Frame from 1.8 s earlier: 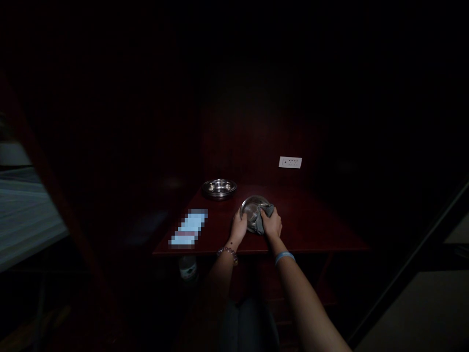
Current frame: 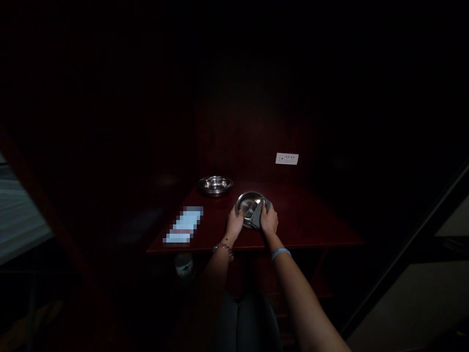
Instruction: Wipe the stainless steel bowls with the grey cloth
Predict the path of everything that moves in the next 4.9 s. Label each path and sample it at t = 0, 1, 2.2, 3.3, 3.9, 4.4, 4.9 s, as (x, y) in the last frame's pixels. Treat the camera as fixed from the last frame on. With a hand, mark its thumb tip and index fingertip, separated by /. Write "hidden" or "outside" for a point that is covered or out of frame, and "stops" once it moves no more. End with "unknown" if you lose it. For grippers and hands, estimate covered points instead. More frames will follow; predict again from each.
left hand: (243, 210)/(243, 202) (248, 211)/(245, 200) (256, 214)/(247, 200) (246, 211)/(248, 202) (247, 209)/(247, 202) (252, 211)/(248, 204) (255, 212)/(247, 204)

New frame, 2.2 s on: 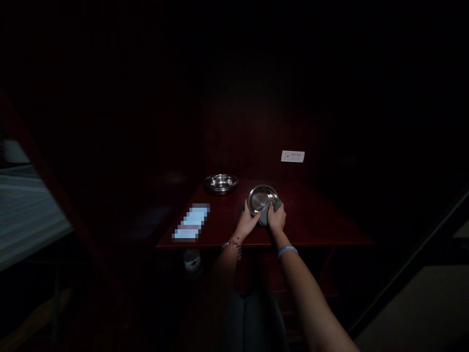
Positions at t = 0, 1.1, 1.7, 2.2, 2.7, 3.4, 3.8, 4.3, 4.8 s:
stainless steel bowl: (263, 202) (261, 204) (260, 207) (259, 205) (260, 206) (259, 207) (258, 209) (263, 209) (253, 211)
grey cloth: (269, 211) (267, 211) (268, 213) (266, 213) (266, 212) (264, 217) (262, 221) (268, 219) (260, 223)
left hand: (261, 212)/(253, 198) (251, 208)/(253, 200) (253, 207)/(252, 200) (257, 209)/(253, 202) (260, 210)/(253, 202) (258, 211)/(249, 201) (252, 208)/(247, 200) (260, 217)/(249, 205) (244, 211)/(241, 203)
right hand: (272, 204)/(276, 204) (268, 206)/(275, 205) (267, 206)/(273, 205) (267, 205)/(275, 204) (266, 205)/(274, 205) (267, 207)/(270, 208) (263, 211)/(267, 209) (270, 210)/(274, 209) (260, 212)/(262, 212)

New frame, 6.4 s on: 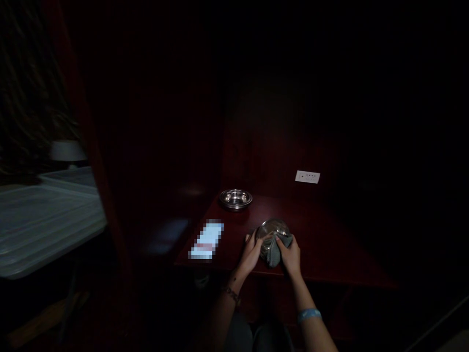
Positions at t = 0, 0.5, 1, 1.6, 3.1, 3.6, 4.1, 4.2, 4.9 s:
left hand: (260, 239)/(262, 231) (277, 248)/(273, 231) (267, 241)/(266, 232) (264, 236)/(265, 233) (261, 239)/(264, 231) (262, 238)/(263, 229) stops

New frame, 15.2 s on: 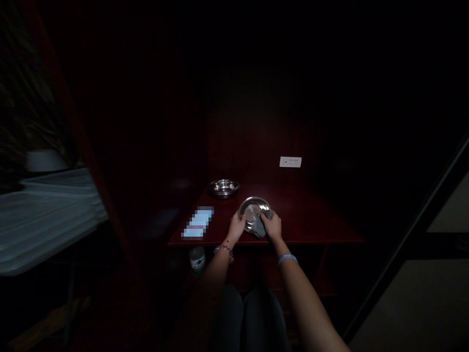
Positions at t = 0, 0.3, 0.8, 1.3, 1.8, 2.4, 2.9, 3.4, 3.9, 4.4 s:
stainless steel bowl: (255, 215) (255, 215) (257, 211) (259, 211) (257, 214) (260, 209) (264, 207) (265, 208) (261, 208) (259, 209)
right hand: (262, 215)/(264, 213) (262, 215)/(264, 213) (265, 213)/(267, 213) (265, 213)/(268, 212) (264, 213)/(266, 212) (268, 211)/(268, 212) (274, 210)/(274, 211) (273, 210)/(274, 211) (271, 211)/(271, 211) (270, 211)/(270, 212)

